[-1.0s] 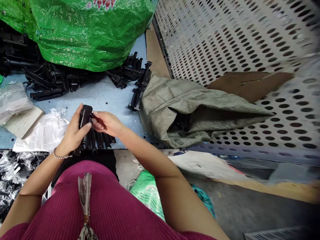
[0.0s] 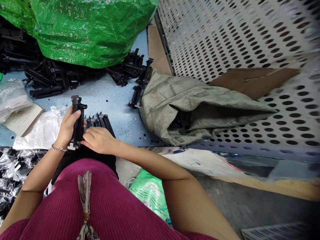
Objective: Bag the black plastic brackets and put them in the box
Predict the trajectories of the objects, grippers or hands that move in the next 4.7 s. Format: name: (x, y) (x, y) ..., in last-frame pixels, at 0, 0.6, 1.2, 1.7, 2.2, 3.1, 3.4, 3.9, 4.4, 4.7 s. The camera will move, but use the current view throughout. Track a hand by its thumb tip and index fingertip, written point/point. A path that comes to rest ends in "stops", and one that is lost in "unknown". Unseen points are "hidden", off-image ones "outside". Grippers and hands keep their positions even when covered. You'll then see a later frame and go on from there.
black plastic bracket: (77, 122) (81, 128) hidden hidden (81, 124) stops
black plastic bracket: (137, 94) (139, 90) (92, 116) (78, 120) (73, 120) (67, 121) (50, 128) (65, 121) (50, 125) (54, 124)
left hand: (79, 110)/(81, 109) (81, 122)/(77, 116) (91, 109)/(96, 112) (84, 111)/(80, 111) unknown
right hand: (79, 143)/(85, 143) (121, 97)/(126, 102) (101, 131)/(100, 132) (86, 126)/(90, 130) (103, 132)/(101, 119) (81, 127)/(80, 127) (69, 132)/(70, 133) (78, 129)/(77, 129) (63, 130)/(66, 133) (66, 132)/(66, 134)

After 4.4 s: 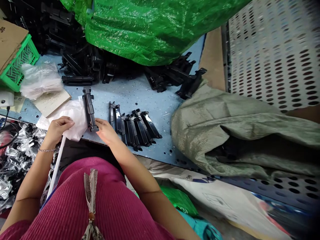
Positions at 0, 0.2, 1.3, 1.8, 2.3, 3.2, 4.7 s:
black plastic bracket: (115, 119) (115, 119) (115, 119) (115, 119) (109, 118) (96, 117) hidden
black plastic bracket: (90, 110) (97, 110) (87, 133) (23, 160) hidden hidden hidden
black plastic bracket: (129, 131) (129, 131) (129, 131) (129, 131) (129, 131) (129, 131) (123, 129)
small clear plastic bag: (74, 125) (79, 127) (80, 125) (27, 148) hidden hidden hidden
left hand: (75, 124)/(72, 125) (82, 126)/(74, 126) (76, 138)/(83, 121) (39, 163)/(43, 156) unknown
right hand: (89, 120)/(89, 124) (92, 122)/(90, 125) (91, 138)/(94, 147) (108, 130)/(109, 129) (113, 126)/(115, 122) (97, 124)/(96, 125) (125, 139)/(126, 131)

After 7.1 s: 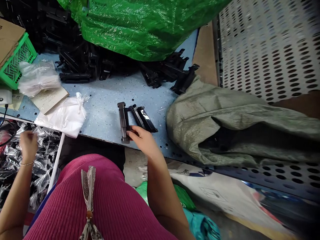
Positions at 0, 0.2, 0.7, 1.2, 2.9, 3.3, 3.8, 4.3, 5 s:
black plastic bracket: (124, 123) (108, 121) (79, 115) (86, 118) hidden hidden hidden hidden hidden
black plastic bracket: (144, 120) (144, 120) (144, 120) (144, 120) (137, 117) (104, 116) (88, 112) (77, 115) (83, 130)
right hand: (126, 132)/(124, 130) (110, 131)/(108, 129) (81, 123)/(81, 125) (86, 129)/(84, 129) (139, 126)/(136, 124) (104, 126)/(101, 124) (88, 120)/(87, 121) (81, 126)/(80, 127) (82, 134)/(80, 137)

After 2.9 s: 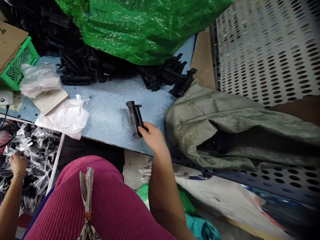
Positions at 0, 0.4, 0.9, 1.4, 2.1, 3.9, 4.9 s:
black plastic bracket: (136, 119) (103, 118) (88, 114) (77, 116) (82, 131) hidden hidden
black plastic bracket: (77, 80) (77, 80) (77, 80) (77, 80) (77, 80) (71, 78) (102, 110)
left hand: (30, 150)/(29, 152) (81, 123)/(80, 126) (66, 122)/(66, 122) (75, 126)/(70, 115) (70, 135)/(79, 119) (45, 147)/(44, 148) unknown
right hand: (138, 127)/(135, 126) (104, 127)/(101, 125) (87, 122)/(87, 122) (81, 127)/(80, 128) (81, 135)/(80, 138) (83, 83)/(80, 77) (120, 109)/(116, 120)

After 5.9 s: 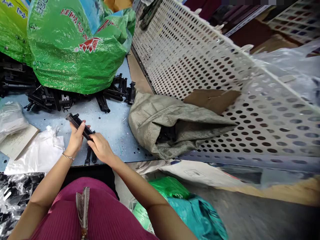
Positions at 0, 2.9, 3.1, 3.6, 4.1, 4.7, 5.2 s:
black plastic bracket: (81, 127) (99, 149) stops
black plastic bracket: hidden (82, 133) (82, 135) (67, 134) (81, 147) stops
black plastic bracket: (131, 93) (131, 93) (131, 93) (131, 93) (133, 95) (77, 137) (76, 148)
left hand: (82, 123)/(77, 117) (87, 132)/(82, 120) (83, 134)/(80, 124) (66, 126)/(65, 128) (80, 140)/(78, 132) (80, 133)/(80, 131) unknown
right hand: (90, 139)/(90, 139) (91, 133)/(89, 133) (86, 127)/(89, 129) (91, 124)/(91, 133) (133, 99)/(130, 99) (85, 124)/(84, 134) (97, 146)/(96, 140)

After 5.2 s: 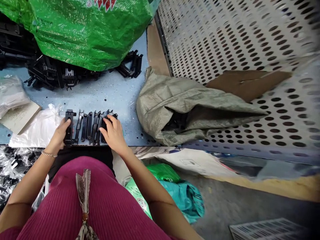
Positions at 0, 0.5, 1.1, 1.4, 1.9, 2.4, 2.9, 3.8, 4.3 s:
black plastic bracket: (83, 126) (83, 126) (83, 126) (83, 126) (83, 126) (83, 126) (82, 125) (61, 135) (63, 139)
black plastic bracket: (73, 130) (67, 143) (42, 131) (54, 133) (60, 144) (34, 148) hidden hidden hidden
small clear plastic bag: hidden hidden (53, 141) (55, 138) (50, 137) (43, 140) hidden hidden hidden
right hand: (100, 126)/(99, 121) (87, 135)/(80, 131) (60, 134)/(62, 135) (68, 138)/(68, 141) (71, 149)/(71, 150) (61, 155)/(56, 152) (88, 129)/(89, 121) (68, 141)/(67, 144) (69, 142)/(67, 148)

